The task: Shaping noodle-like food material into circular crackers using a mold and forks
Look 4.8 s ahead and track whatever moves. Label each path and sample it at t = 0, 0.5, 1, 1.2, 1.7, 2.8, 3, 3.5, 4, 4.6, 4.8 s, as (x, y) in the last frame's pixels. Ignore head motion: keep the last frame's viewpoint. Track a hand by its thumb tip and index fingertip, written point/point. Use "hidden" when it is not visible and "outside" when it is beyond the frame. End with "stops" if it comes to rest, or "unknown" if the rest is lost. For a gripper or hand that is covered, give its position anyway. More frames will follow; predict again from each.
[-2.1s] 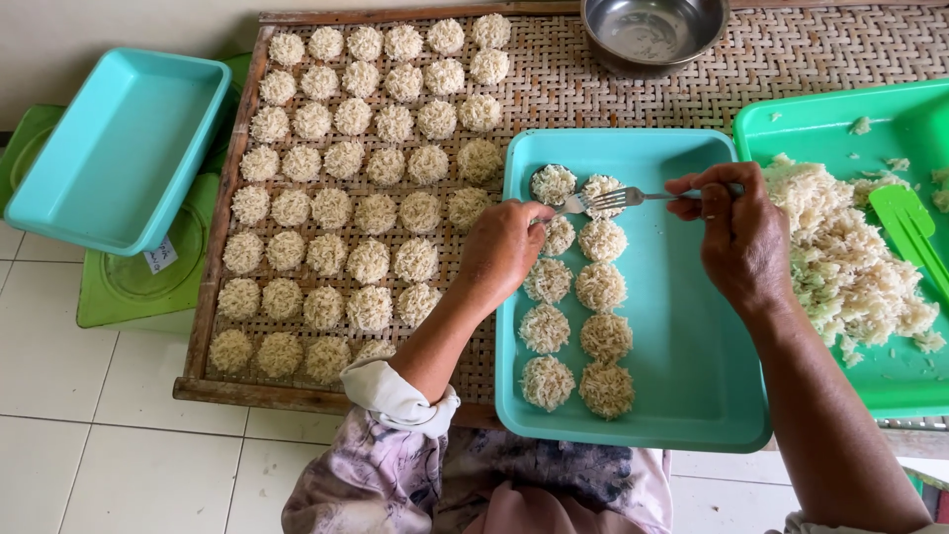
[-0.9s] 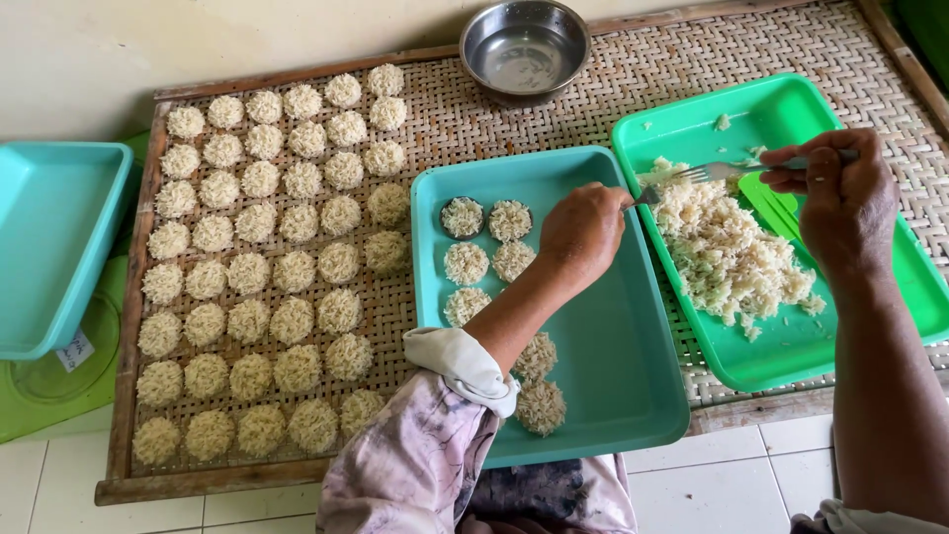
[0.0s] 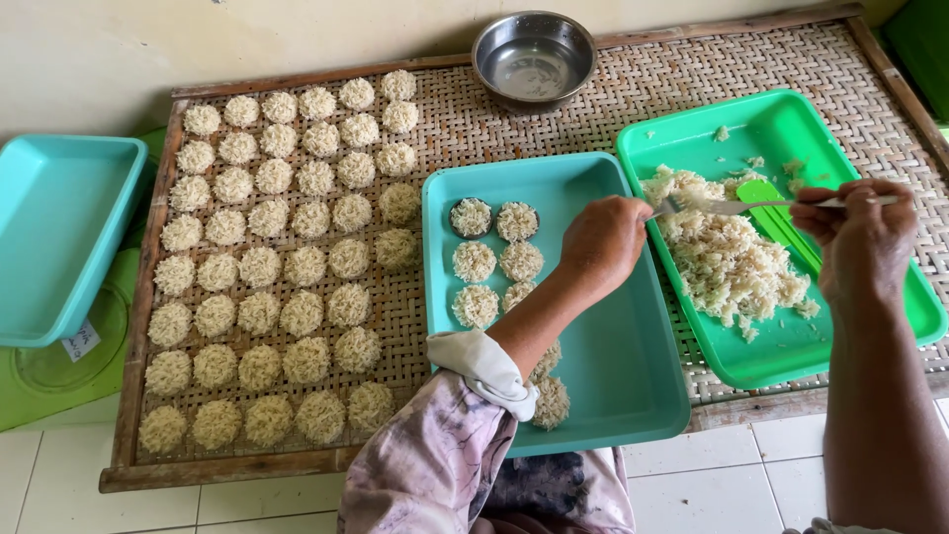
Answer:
metal fork: (647, 215) (475, 216) (410, 242) (426, 245) (422, 238) (411, 252) (405, 253) (417, 257) (423, 258) (416, 249) (422, 243)
metal fork: (786, 203) (630, 163) (511, 204) (492, 210) (532, 198) (500, 196) (497, 213) (498, 209) (512, 208) (496, 203) (503, 200)
left hand: (639, 222)/(642, 215) (465, 231)/(471, 210) (407, 258)/(417, 242) (423, 259)/(431, 243) (415, 256)/(422, 238) (405, 269)/(412, 252) (398, 269)/(407, 250) (414, 274)/(421, 257) (417, 273)/(425, 257) (411, 264)/(419, 247) (419, 258)/(426, 242)
right hand: (854, 194)/(858, 185) (702, 136)/(703, 137) (541, 190)/(529, 192) (517, 195)/(506, 200) (573, 175)/(568, 177) (538, 176)/(524, 178) (531, 190)/(519, 191) (529, 189)/(517, 192) (543, 193)/(530, 194) (526, 181)/(512, 182) (538, 181)/(522, 183)

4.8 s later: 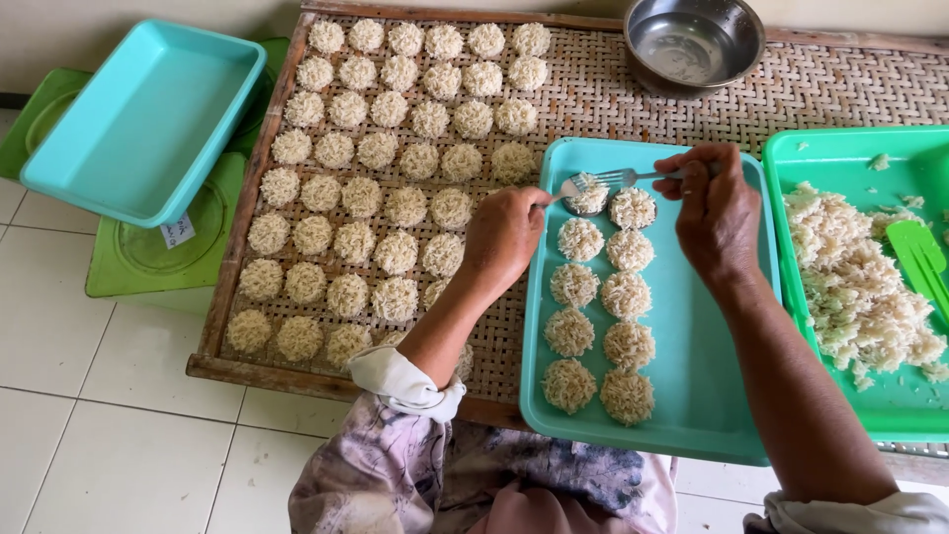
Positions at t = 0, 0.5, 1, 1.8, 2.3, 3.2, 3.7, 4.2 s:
metal fork: (546, 202) (552, 199) (527, 194) (549, 204) (544, 207) (531, 212) (541, 214) (550, 215)
metal fork: (657, 175) (668, 161) (635, 166) (672, 179) (672, 176) (661, 184) (640, 177) (661, 188)
left hand: (539, 217)/(548, 202) (544, 213)/(549, 196) (517, 209)/(529, 193) (538, 218)/(546, 203) (538, 220)/(546, 205) (525, 222)/(530, 211) (533, 225)/(542, 214) (540, 224)/(547, 213)
right hand: (704, 163)/(685, 161) (719, 133)/(716, 141) (684, 133)/(668, 141) (726, 152)/(719, 156) (719, 165)/(716, 167) (712, 168)/(705, 173) (673, 162)/(662, 164) (710, 167)/(704, 170)

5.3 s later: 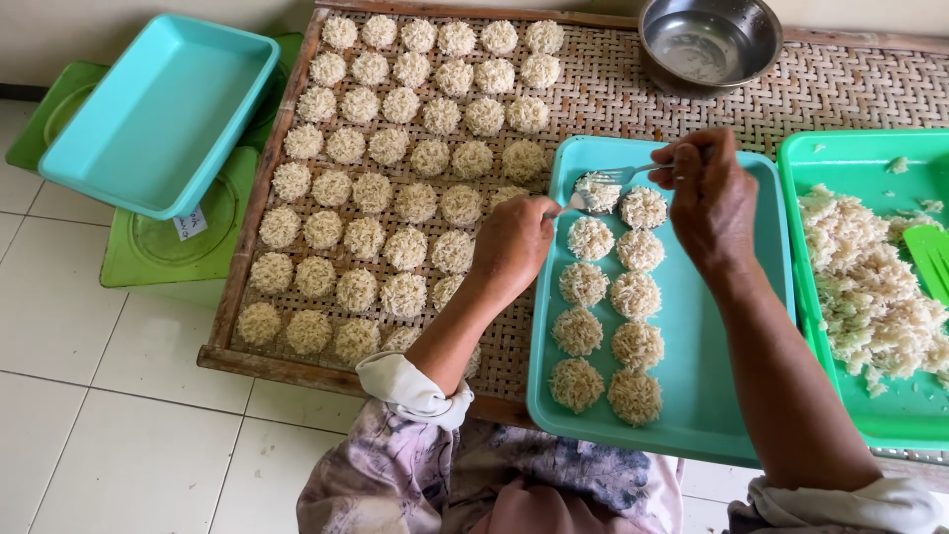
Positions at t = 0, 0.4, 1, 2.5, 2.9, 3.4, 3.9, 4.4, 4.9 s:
metal fork: (555, 214) (549, 206) (547, 203) (525, 208) (526, 214) (521, 226) (523, 229) (522, 234) (528, 236)
metal fork: (654, 166) (670, 179) (663, 186) (505, 217) (508, 221) (501, 231) (502, 236) (501, 241) (505, 244)
left hand: (546, 224)/(555, 212) (540, 217)/(549, 206) (541, 215)/(547, 202) (516, 225)/(522, 222) (517, 230)/(526, 233) (510, 240)/(522, 240) (511, 243)/(520, 244) (513, 249)/(525, 255) (515, 252)/(527, 261)
right hand: (693, 146)/(681, 150) (705, 163)/(694, 167) (700, 178)/(696, 180) (601, 205)/(600, 187) (610, 210)/(582, 179) (607, 224)/(577, 181) (607, 225)/(570, 186) (619, 192)/(566, 182) (631, 240)/(566, 186)

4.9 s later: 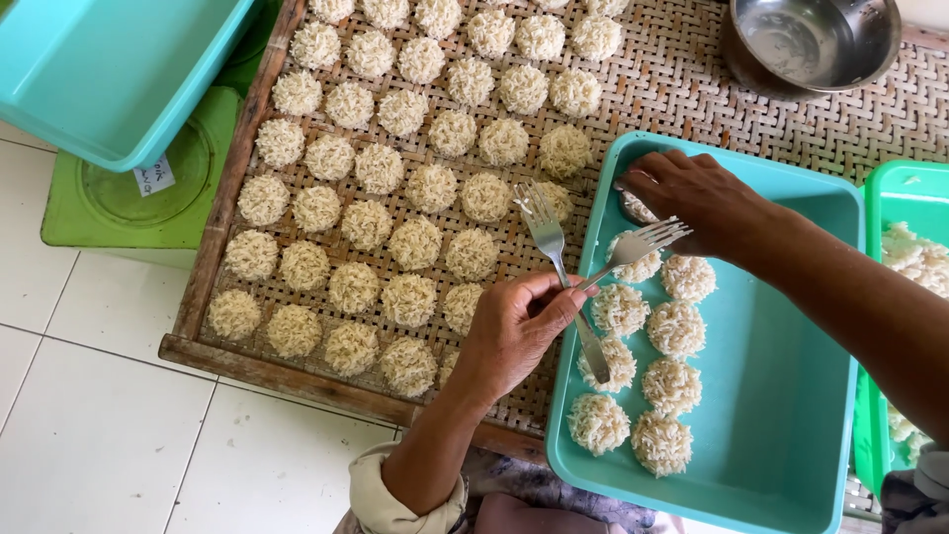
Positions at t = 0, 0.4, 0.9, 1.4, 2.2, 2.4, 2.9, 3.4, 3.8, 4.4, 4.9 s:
metal fork: (596, 277) (593, 282) (591, 312) (588, 358) (587, 376) (588, 370) (589, 361) (590, 358) (588, 358) (591, 365) (595, 367)
metal fork: (565, 282) (564, 287) (561, 324) (560, 361) (566, 377) (560, 371) (564, 366) (560, 362) (558, 363) (561, 369) (568, 374)
dark ring mold: (644, 200) (643, 188) (689, 186) (764, 439) (731, 433) stops
dark ring mold: (718, 225) (718, 225) (718, 225) (718, 225) (718, 225) (718, 225) (721, 211) (718, 209) (717, 206) (706, 201) (710, 188)
left hand: (582, 301)/(588, 304) (583, 308)/(590, 306) (578, 341)/(586, 334) (578, 382)/(580, 379) (584, 397)/(578, 393) (578, 392)/(578, 389) (578, 381)/(576, 381) (574, 380)/(570, 380) (572, 379)/(569, 381) (580, 389)/(577, 389) (587, 390)/(587, 390)
right hand: (684, 252)/(621, 180) (681, 217)/(654, 185) (715, 223)/(719, 217) (808, 481)/(797, 468) (788, 263)/(795, 229) (707, 218)/(731, 171) (709, 218)/(724, 176) (678, 221)/(720, 161) (723, 189)/(724, 179) (734, 184)/(723, 177) (729, 177)/(718, 168)

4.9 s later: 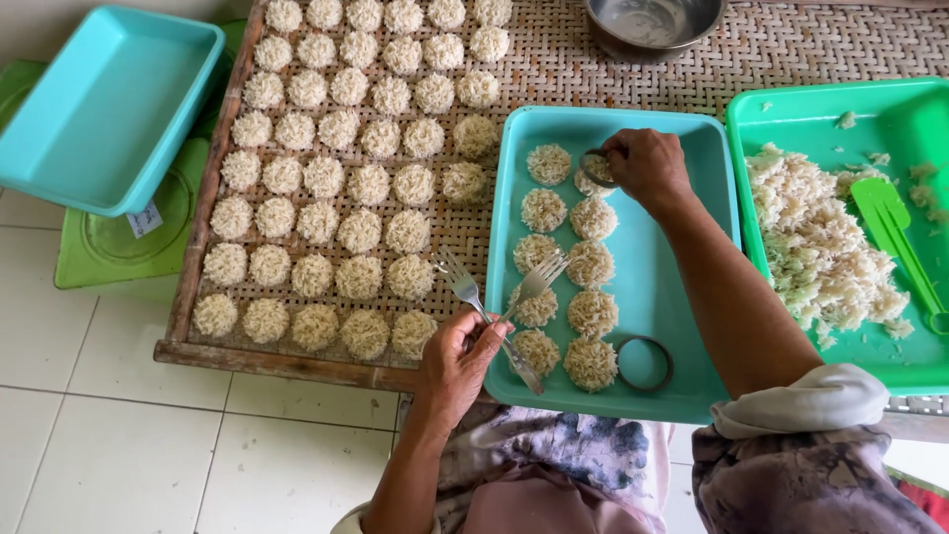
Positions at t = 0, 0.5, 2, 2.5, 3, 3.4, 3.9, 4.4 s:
metal fork: (509, 311) (514, 314) (730, 322) (842, 342) (840, 340) (833, 335) (817, 333) (799, 325)
metal fork: (488, 320) (492, 323) (709, 328) (815, 345) (820, 351) (821, 347) (816, 342) (799, 338)
dark ring mold: (602, 168) (627, 177) (668, 308) stops
green plastic spatula: (894, 240) (894, 240) (893, 253) outside outside outside (889, 341) (888, 241)
pile of noodle-like food: (820, 245) (820, 245) (820, 245) (820, 245) (820, 245) (820, 245) (820, 245) (826, 210)
left hand: (503, 329)/(508, 333) (508, 332)/(510, 330) (723, 340)/(726, 346) (840, 358)/(816, 361) (834, 359)/(824, 357) (838, 351)/(841, 353) (824, 343)/(830, 361) (813, 336)/(820, 351)
right hand: (614, 156)/(605, 151) (644, 162)/(633, 155) (913, 284)/(918, 277) outside outside outside (908, 358)/(911, 337) (890, 273)/(906, 264)

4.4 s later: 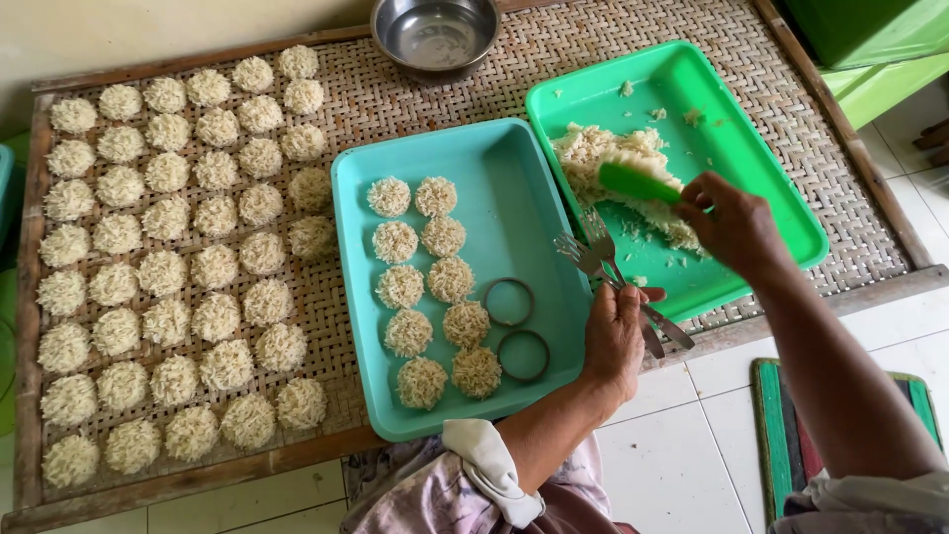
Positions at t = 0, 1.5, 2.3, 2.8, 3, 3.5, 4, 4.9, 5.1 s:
metal fork: (620, 280) (626, 284) (642, 286) (635, 289) (630, 301) (490, 311) (437, 335) (416, 365) (423, 373)
metal fork: (623, 292) (629, 294) (646, 298) (637, 299) (632, 314) (489, 325) (437, 348) (414, 374) (419, 383)
green plastic spatula: (660, 191) (704, 166) (642, 178) (679, 212) (669, 233) stops
pile of noodle-like food: (623, 175) (647, 154) (675, 149) (651, 154) stops
small clump of noodle-like food: hidden hidden hidden hidden hidden hidden (630, 130) (543, 358) (537, 365)
left hand: (631, 287)/(641, 298) (636, 287)/(644, 303) (652, 293)/(665, 309) (643, 296)/(655, 310) (640, 311)/(645, 326) (498, 329)/(512, 335) (442, 347)/(459, 352) (420, 378)/(443, 381) (425, 377)/(438, 397)
right hand: (679, 215)/(687, 204) (734, 188)/(723, 175) (642, 194)/(642, 178) (711, 221)/(705, 217) (707, 126)/(705, 127) (638, 130)/(636, 99) (619, 139)/(622, 118) (552, 350)/(528, 342) (549, 365)/(535, 342)

